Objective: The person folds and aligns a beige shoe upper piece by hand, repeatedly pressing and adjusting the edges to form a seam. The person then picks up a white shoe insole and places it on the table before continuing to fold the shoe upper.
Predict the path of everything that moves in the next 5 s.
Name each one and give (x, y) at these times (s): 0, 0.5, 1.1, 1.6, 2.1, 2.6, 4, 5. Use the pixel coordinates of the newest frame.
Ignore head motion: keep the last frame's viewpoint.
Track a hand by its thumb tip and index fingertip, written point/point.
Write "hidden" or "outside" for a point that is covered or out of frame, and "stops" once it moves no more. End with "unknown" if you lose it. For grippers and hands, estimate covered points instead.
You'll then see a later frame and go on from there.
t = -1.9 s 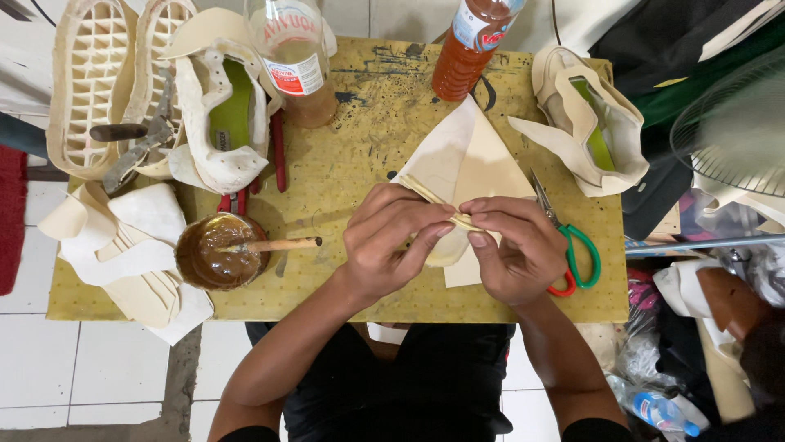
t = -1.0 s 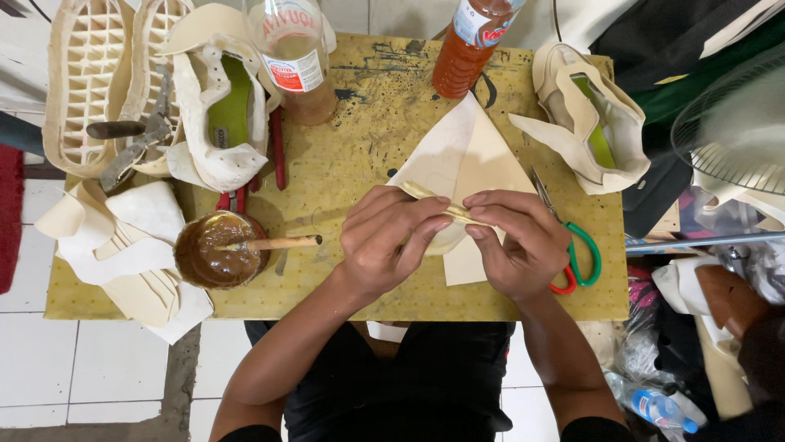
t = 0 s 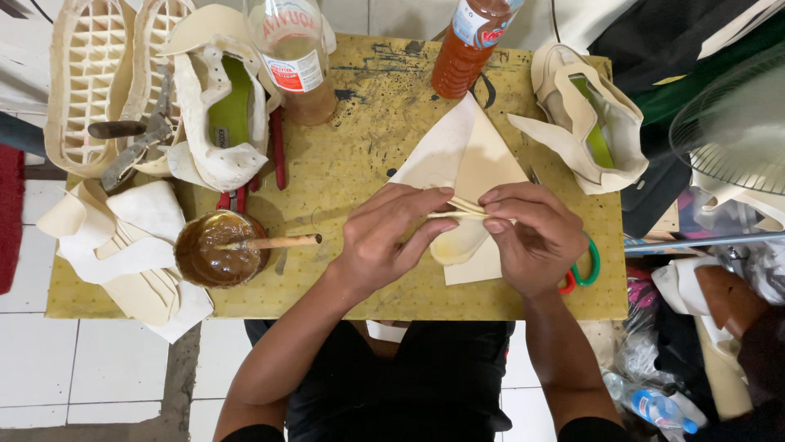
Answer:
left hand: (456, 218)/(455, 191) (439, 205)/(431, 177) (447, 209)/(447, 183) (450, 212)/(445, 192) (453, 218)/(454, 200) (456, 220)/(452, 194) (451, 218)/(456, 186) (455, 221)/(453, 206)
right hand: (484, 215)/(490, 209) (497, 205)/(498, 199) (464, 206)/(468, 202) (475, 201)/(472, 202) (470, 205)/(469, 205) (470, 204)/(473, 210) (469, 209)/(508, 203) (476, 216)/(516, 190)

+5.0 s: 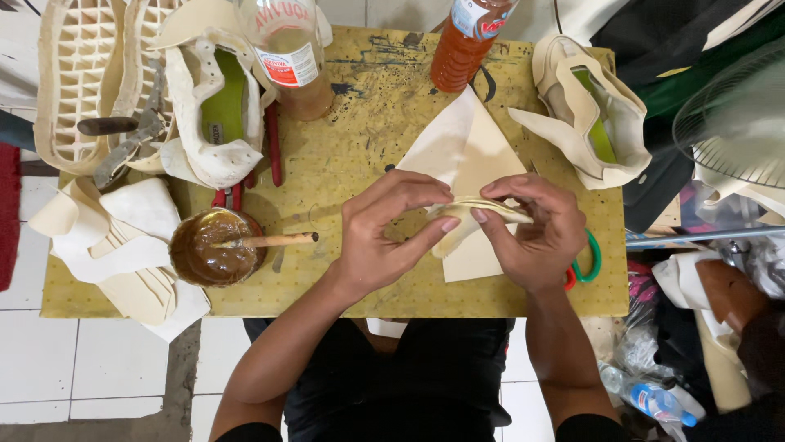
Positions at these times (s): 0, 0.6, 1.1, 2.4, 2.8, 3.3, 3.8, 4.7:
small folded beige shoe upper piece: (466, 219) (459, 209) (453, 211) (461, 191) (458, 208) (452, 210) (462, 215) (464, 218)
left hand: (454, 215)/(452, 199) (449, 197)/(455, 197) (436, 190)/(439, 196) (463, 217)/(469, 220) (446, 198)/(453, 181) (436, 189)/(442, 186) (447, 204)/(448, 195) (444, 200)/(447, 191)
right hand: (476, 209)/(516, 183) (464, 204)/(493, 183) (461, 222)/(468, 185) (487, 186)/(505, 184) (477, 199)/(491, 194) (463, 220)/(489, 183) (474, 205)/(490, 195) (480, 189)/(478, 200)

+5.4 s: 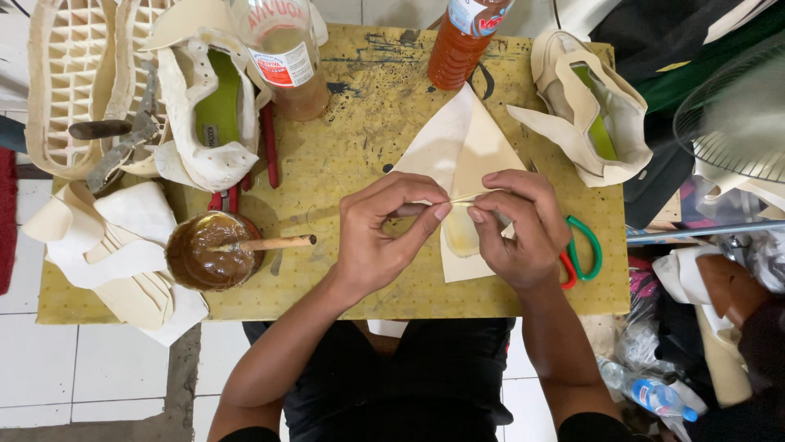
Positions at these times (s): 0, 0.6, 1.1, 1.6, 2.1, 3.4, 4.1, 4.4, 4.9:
small folded beige shoe upper piece: (459, 219) (463, 211) (464, 206) (459, 212) (464, 214) (465, 214) (464, 199) (465, 200) (460, 214)
right hand: (475, 202)/(480, 202) (467, 200)/(467, 202) (472, 202)/(477, 206) (471, 208)/(475, 208) (478, 211)/(486, 213) (477, 211)/(499, 197) (482, 204)/(496, 198) (482, 209)/(494, 202) (483, 196)/(499, 180)

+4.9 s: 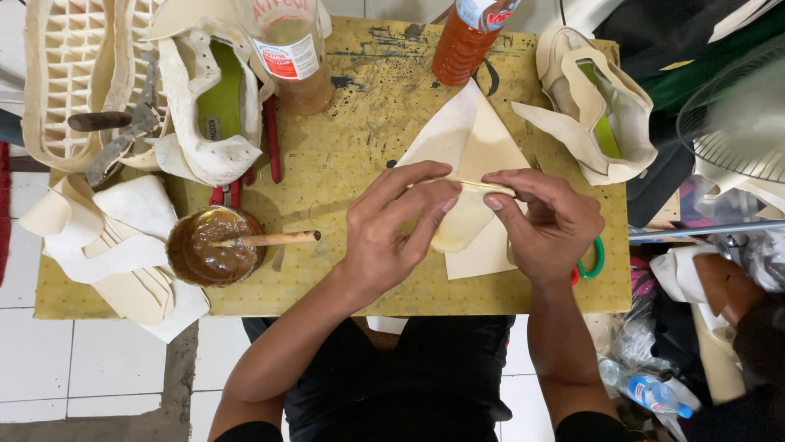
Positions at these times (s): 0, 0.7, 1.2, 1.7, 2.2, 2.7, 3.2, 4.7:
small folded beige shoe upper piece: (466, 210) (467, 256) (457, 305) (426, 303) (440, 333) (448, 351) (451, 372) (453, 394)
left hand: (451, 196)/(458, 192) (399, 258)/(404, 206) (429, 335)/(438, 257) (431, 296)/(406, 254) (441, 330)/(430, 295) (461, 355)/(460, 315) (475, 380)/(471, 334) (479, 388)/(482, 344)
right hand: (490, 192)/(506, 176) (493, 198)/(516, 159) (482, 244)/(491, 235) (456, 305)/(485, 227) (450, 335)/(481, 263) (462, 318)/(487, 269) (491, 342)/(494, 324) (505, 350)/(502, 334)

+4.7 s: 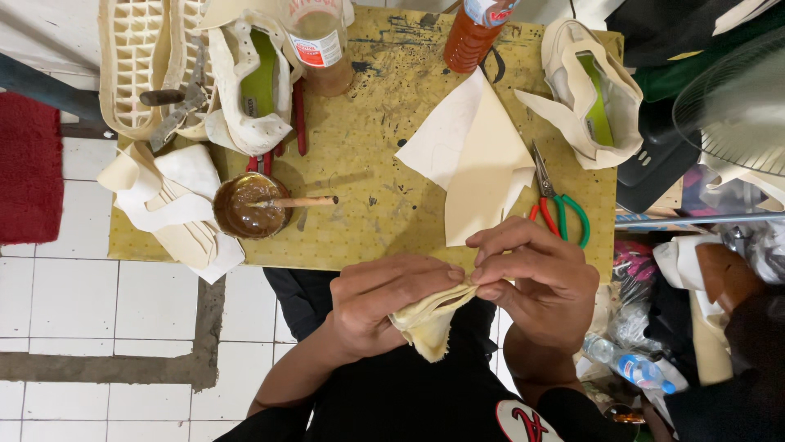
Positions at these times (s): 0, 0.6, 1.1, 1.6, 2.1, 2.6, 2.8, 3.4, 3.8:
small folded beige shoe upper piece: (432, 316) (437, 313) (433, 308) (432, 307) (431, 309) (417, 280) (427, 292) (440, 302) (445, 307)
left hand: (451, 310)/(456, 279) (440, 295)/(444, 276) (428, 290)/(443, 275) (431, 291)/(432, 286) (435, 294)/(430, 292) (411, 303)/(388, 273) (424, 314)/(397, 278) (433, 321)/(403, 313) (437, 325)/(404, 322)
right hand: (475, 287)/(475, 275) (484, 274)/(482, 268) (475, 290)/(476, 274) (472, 298)/(473, 278) (474, 302)/(487, 281) (395, 342)/(445, 310) (430, 322)/(462, 296) (457, 300)/(462, 306) (457, 307)/(466, 305)

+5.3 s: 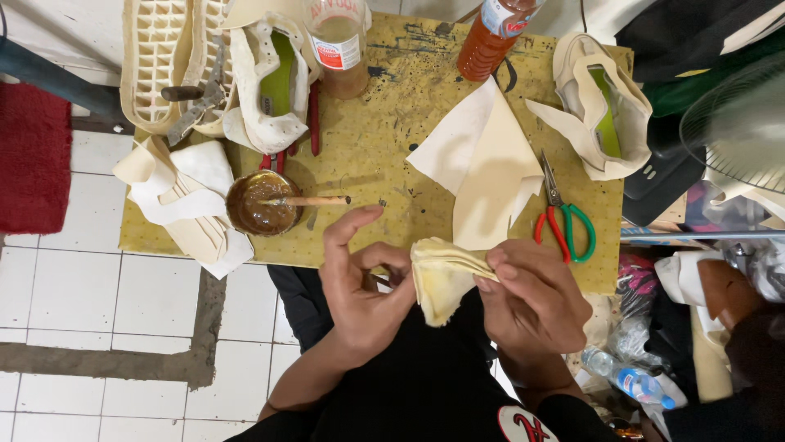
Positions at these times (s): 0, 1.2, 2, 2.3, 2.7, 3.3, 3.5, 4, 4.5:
left hand: (426, 259)/(375, 213) (461, 304)/(392, 268) (462, 313)/(403, 283) (466, 314)/(405, 283) (467, 312)/(423, 286) (459, 318)/(447, 305) (453, 320)/(443, 307) (453, 329)/(448, 314) (462, 335)/(455, 317)
right hand: (478, 269)/(495, 269) (478, 293)/(486, 284) (481, 301)/(488, 298) (486, 309)/(491, 300) (484, 303)/(492, 299) (488, 308)/(494, 308) (480, 316)/(493, 304) (484, 315)/(490, 313) (489, 324)/(495, 317)

